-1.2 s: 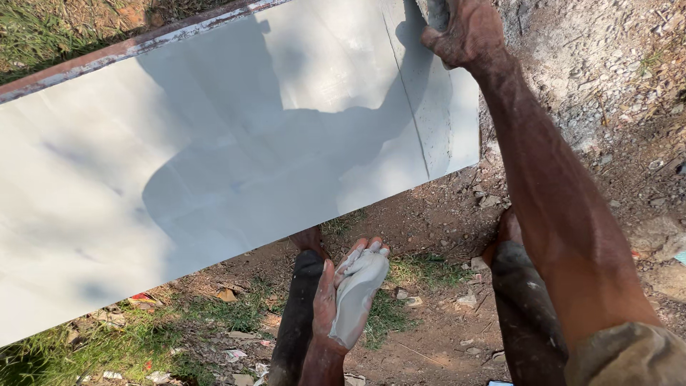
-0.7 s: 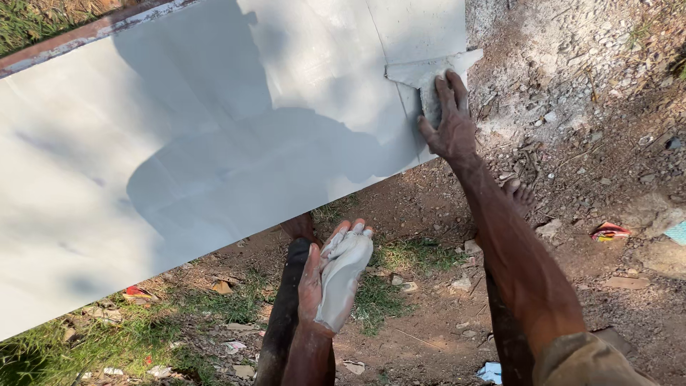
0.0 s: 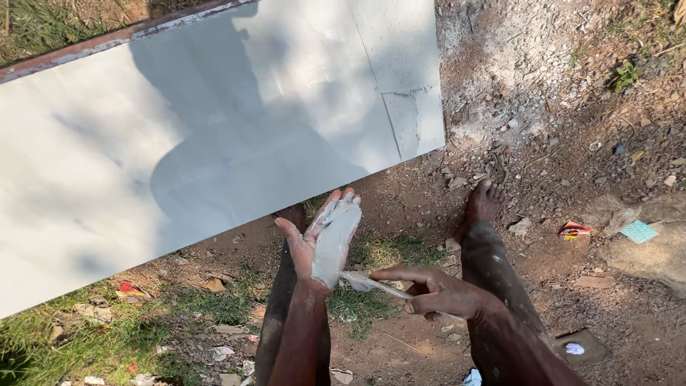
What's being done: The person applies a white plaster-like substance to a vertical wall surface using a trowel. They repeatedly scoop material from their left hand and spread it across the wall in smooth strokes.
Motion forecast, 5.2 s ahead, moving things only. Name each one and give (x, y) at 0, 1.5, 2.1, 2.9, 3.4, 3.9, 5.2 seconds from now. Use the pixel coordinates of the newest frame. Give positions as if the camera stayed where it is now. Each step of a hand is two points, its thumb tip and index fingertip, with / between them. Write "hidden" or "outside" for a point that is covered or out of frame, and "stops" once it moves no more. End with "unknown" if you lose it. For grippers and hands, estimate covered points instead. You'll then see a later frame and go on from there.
T-shaped plaster scraper: (384, 287) (414, 190) (553, 264) (556, 278) (559, 280) (444, 294) (263, 50)
lump of white plaster: (333, 242) (331, 254) (398, 254) (430, 230) (382, 274) (412, 265) (350, 262)
left hand: (280, 220)/(339, 197) (313, 228)/(332, 213) (424, 266)/(422, 238) (464, 252)/(459, 239) (400, 271)/(394, 253) (375, 237)/(420, 221) (320, 232)/(355, 221)
right hand: (408, 298)/(381, 261) (410, 222)/(422, 180) (595, 316)/(542, 277) (597, 327)/(564, 299) (603, 328)/(546, 290) (460, 351)/(460, 290) (312, 87)/(278, 46)

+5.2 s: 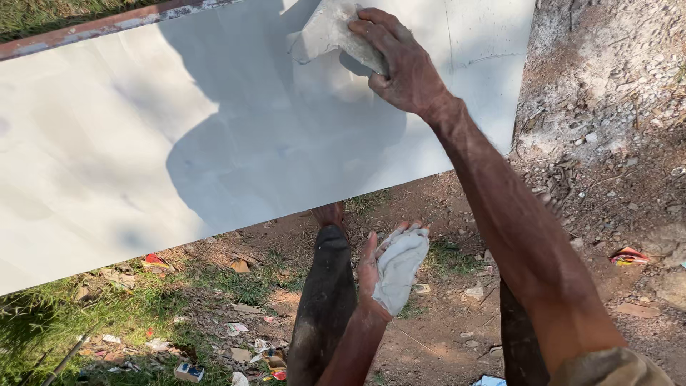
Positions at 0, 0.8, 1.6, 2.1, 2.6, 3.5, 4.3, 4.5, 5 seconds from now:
T-shaped plaster scraper: (338, 30) outside (439, 11) (441, 137) (509, 258) (485, 221) outside outside (487, 16)
lump of white plaster: (399, 268) (396, 259) (386, 258) (372, 258) (394, 254) (396, 241) (384, 244) (380, 242) (375, 242)
left hand: (369, 233)/(406, 225) (367, 225)/(403, 214) (356, 225)/(393, 212) (339, 223)/(380, 208) (376, 221)/(414, 211) (349, 212)/(402, 186) (341, 212)/(391, 194) (337, 211)/(387, 193) (331, 207)/(382, 191)
right hand: (382, 76)/(356, 28) (529, 39)/outside (427, 30)/outside (443, 174)/(451, 140) (529, 301)/(492, 254) (498, 266)/(476, 236) (489, 18)/outside (489, 16)/outside (481, 59)/(498, 3)

